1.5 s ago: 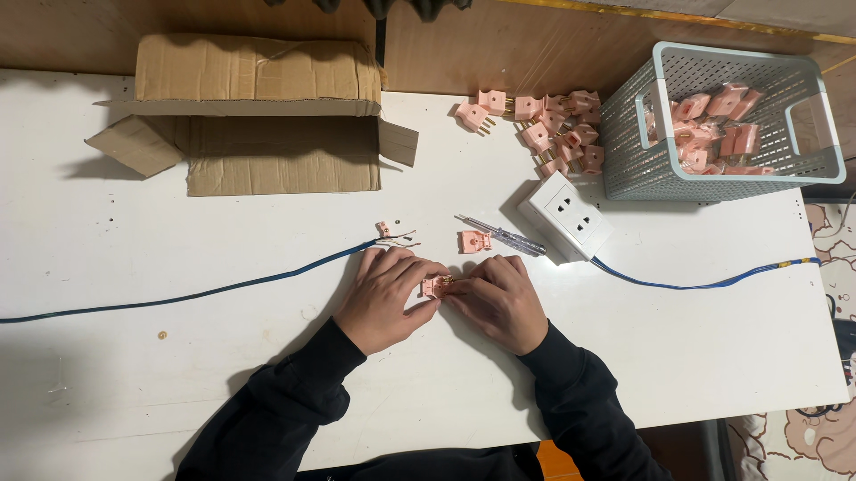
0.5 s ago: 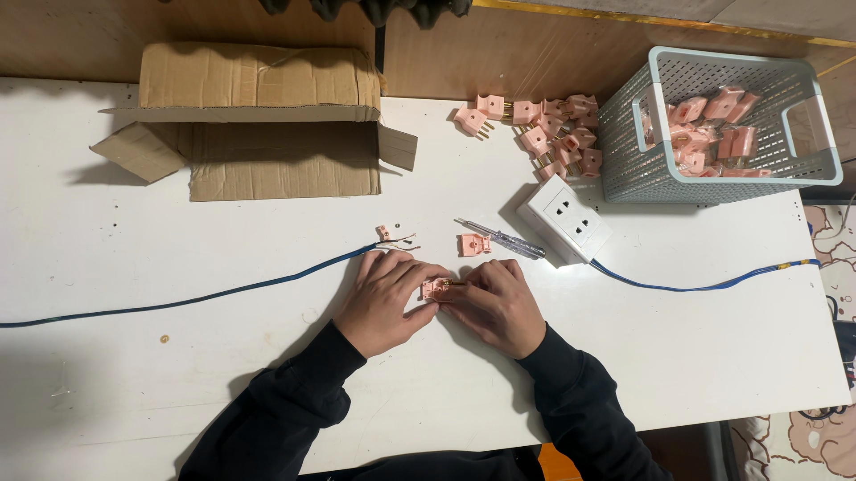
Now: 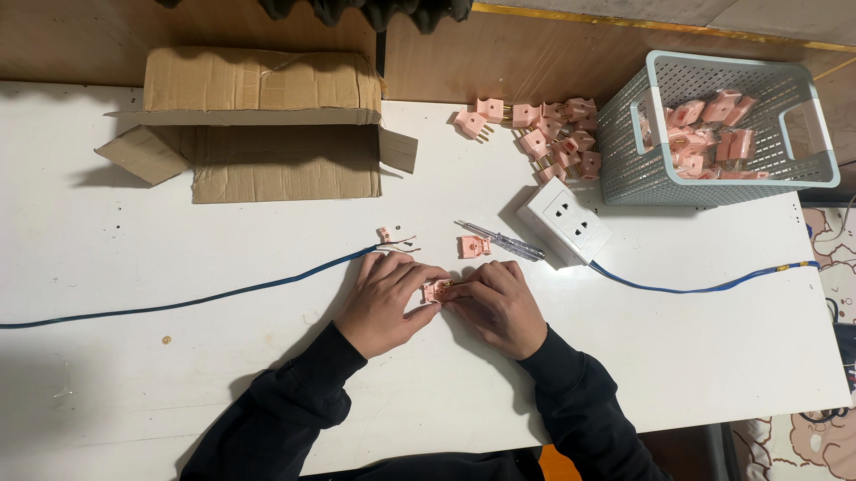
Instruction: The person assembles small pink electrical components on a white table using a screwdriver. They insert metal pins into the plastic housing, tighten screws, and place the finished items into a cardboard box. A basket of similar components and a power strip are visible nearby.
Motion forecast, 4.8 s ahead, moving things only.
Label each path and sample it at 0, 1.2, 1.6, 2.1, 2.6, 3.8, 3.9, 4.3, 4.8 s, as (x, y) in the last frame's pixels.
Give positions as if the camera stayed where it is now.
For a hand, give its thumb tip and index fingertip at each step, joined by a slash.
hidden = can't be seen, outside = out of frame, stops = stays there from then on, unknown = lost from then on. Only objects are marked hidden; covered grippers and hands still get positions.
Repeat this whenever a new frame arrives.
brass plug pin: (456, 285) (445, 300) hidden hidden hidden hidden hidden hidden hidden
left hand: (436, 305)/(444, 276) (449, 306)/(442, 304) (452, 306)/(443, 309) (441, 284)/(429, 297) (449, 320)/(453, 276) (436, 302)/(447, 268) stops
right hand: (449, 305)/(450, 296) (463, 313)/(450, 303) (458, 309)/(455, 304) (458, 318)/(453, 302) (476, 287)/(474, 286) (461, 300)/(464, 292) (461, 299)/(465, 292) (458, 300)/(457, 293) (453, 300)/(452, 292)

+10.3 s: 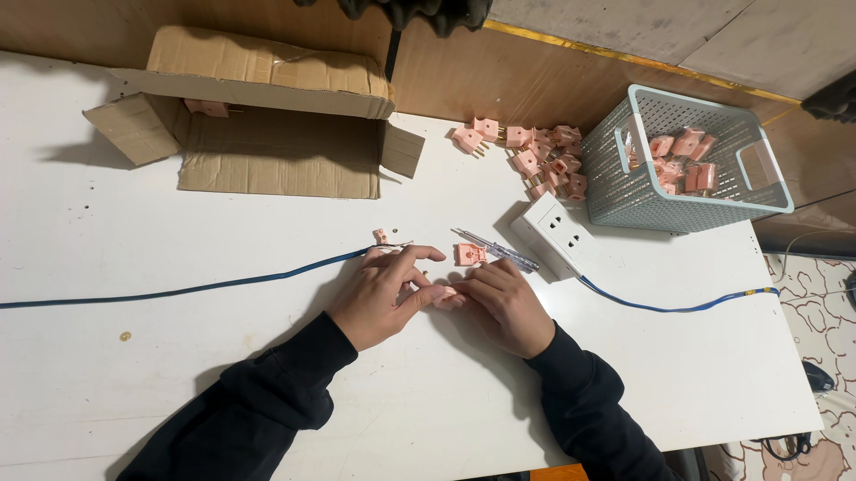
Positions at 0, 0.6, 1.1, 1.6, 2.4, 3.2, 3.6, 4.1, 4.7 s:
open pink plug housing: (447, 297) (434, 306) (437, 307) (439, 308) hidden (434, 307) stops
left hand: (446, 293)/(442, 261) (430, 318)/(440, 271) (418, 302)/(412, 296) (425, 286)/(409, 285) (451, 293)/(444, 297) (438, 322)/(444, 284) (432, 318)/(442, 283) stops
right hand: (457, 297)/(458, 294) (447, 319)/(452, 302) (460, 301)/(454, 291) (455, 294)/(453, 285) (457, 299)/(459, 295) (456, 308)/(456, 302) (452, 307)/(453, 303) stops

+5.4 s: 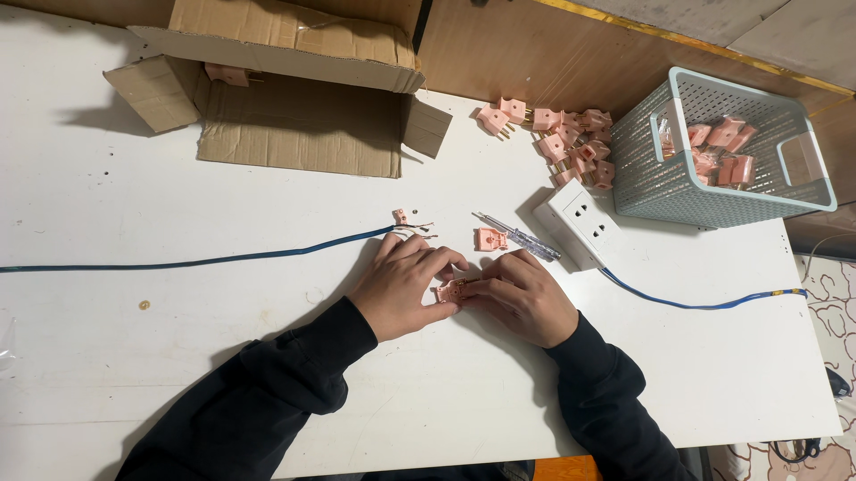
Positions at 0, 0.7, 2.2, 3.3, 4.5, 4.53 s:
left hand: (452, 305)/(460, 267) (452, 304)/(462, 265) (472, 287)/(470, 288) (457, 312)/(461, 266) (451, 306)/(460, 268) (451, 306)/(460, 268)

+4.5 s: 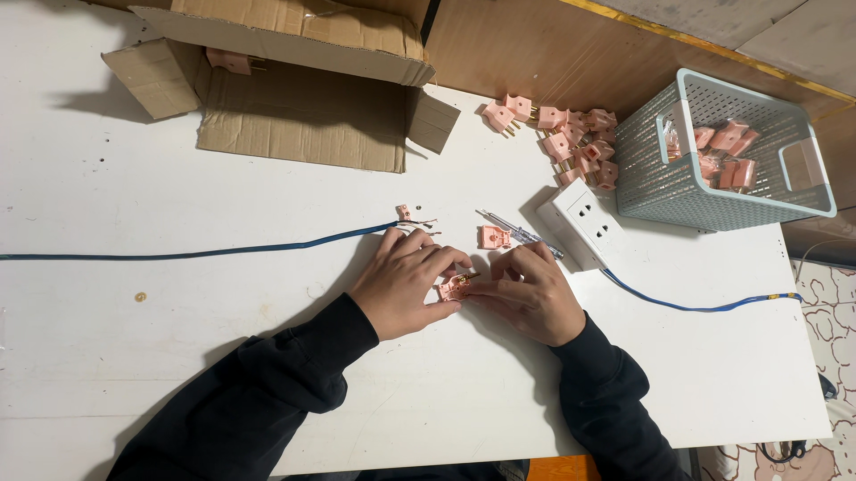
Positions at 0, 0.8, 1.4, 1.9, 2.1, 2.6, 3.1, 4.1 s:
clear-handled screwdriver: (520, 234) (520, 234) (520, 234) (520, 234) (520, 234) (520, 234) (520, 234) (550, 216)
right hand: (473, 297)/(469, 287) (470, 296)/(468, 286) (467, 298)/(473, 283) (473, 295)/(470, 287) (473, 294)/(473, 286) (470, 298)/(473, 287) (472, 298)/(470, 289) (551, 237)/(560, 226)

